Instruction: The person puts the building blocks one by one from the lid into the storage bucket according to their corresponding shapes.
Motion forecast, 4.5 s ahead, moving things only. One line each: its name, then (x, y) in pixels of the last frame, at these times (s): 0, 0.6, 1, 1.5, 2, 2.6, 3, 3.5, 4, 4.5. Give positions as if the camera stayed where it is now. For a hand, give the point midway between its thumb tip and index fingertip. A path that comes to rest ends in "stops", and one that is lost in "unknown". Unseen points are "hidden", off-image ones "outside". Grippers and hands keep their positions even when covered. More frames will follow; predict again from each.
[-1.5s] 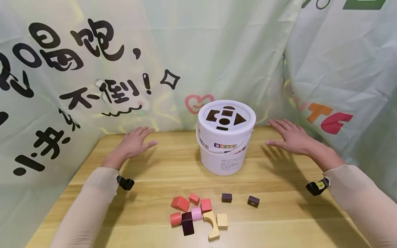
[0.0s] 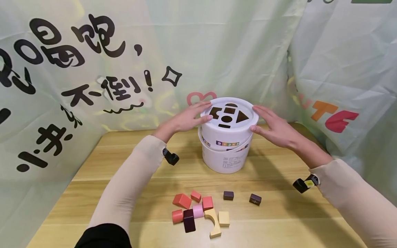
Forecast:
white shape-sorter bucket: (227, 135) (220, 137) (211, 139) (205, 142) (202, 146) stops
dark purple rectangular block: (256, 199) (256, 199) (256, 199) (256, 199) (256, 199) (256, 199) (256, 199) (256, 199) (254, 200) (254, 191)
left hand: (215, 110) (206, 115) (196, 119) (190, 120) (186, 121) stops
right hand: (255, 117) (247, 117) unknown

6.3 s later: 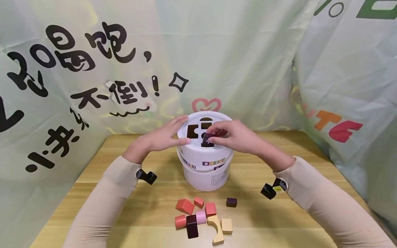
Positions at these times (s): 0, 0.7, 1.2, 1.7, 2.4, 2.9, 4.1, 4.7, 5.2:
dark purple rectangular block: (231, 203) (231, 203) (231, 203) (231, 203) (231, 203) (231, 203) (232, 202) (237, 183) (239, 168)
right hand: (211, 139) (210, 143) (221, 138) (242, 138) (248, 162) (247, 179) (237, 202) (243, 184) (246, 167)

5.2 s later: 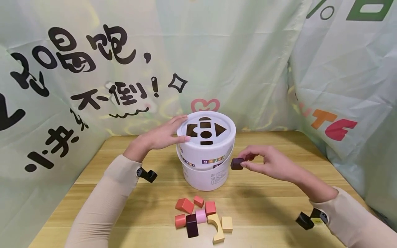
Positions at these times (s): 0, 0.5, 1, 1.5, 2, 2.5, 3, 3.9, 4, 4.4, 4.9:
dark purple rectangular block: (237, 164) (228, 141) (212, 137) (207, 139) hidden hidden hidden hidden hidden hidden hidden
right hand: (244, 164) (235, 140) (218, 136) (212, 140) (212, 140) (221, 141) (232, 156) (232, 209) (231, 214) (229, 226) (230, 222)

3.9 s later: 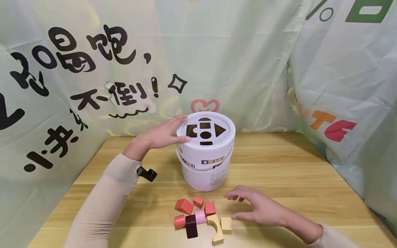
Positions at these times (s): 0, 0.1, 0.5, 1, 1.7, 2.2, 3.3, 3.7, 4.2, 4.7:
pale yellow cube block: (226, 225) (226, 225) (226, 225) (227, 222) (232, 185) (231, 156) (209, 123) (206, 120) (205, 122) (204, 124)
right hand: (232, 209) (231, 214) (229, 226) (229, 223) (235, 188) (234, 160) (212, 122) (208, 118) (207, 121) (207, 123)

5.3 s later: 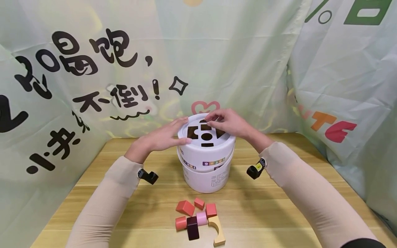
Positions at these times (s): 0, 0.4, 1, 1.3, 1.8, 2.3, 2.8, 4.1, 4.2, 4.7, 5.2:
pale yellow arch block: (219, 231) (219, 231) (219, 231) (219, 231) (219, 231) (219, 231) (219, 231) (219, 226) (219, 226) (221, 222) (221, 222)
right hand: (210, 123) (217, 124) (225, 137) (230, 149) (228, 179) (223, 198) (216, 208) (213, 209) (214, 208) (219, 204) (217, 205)

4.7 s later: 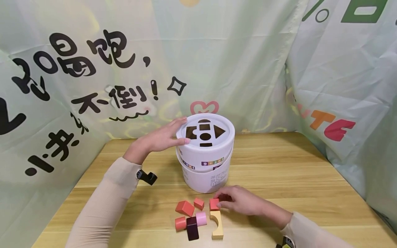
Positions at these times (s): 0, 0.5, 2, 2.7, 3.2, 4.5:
red cube block: (215, 204) (214, 204) (222, 202) (225, 184) (227, 166) (208, 123)
right hand: (218, 204) (216, 205) (224, 207) (229, 187) (228, 166) (209, 120)

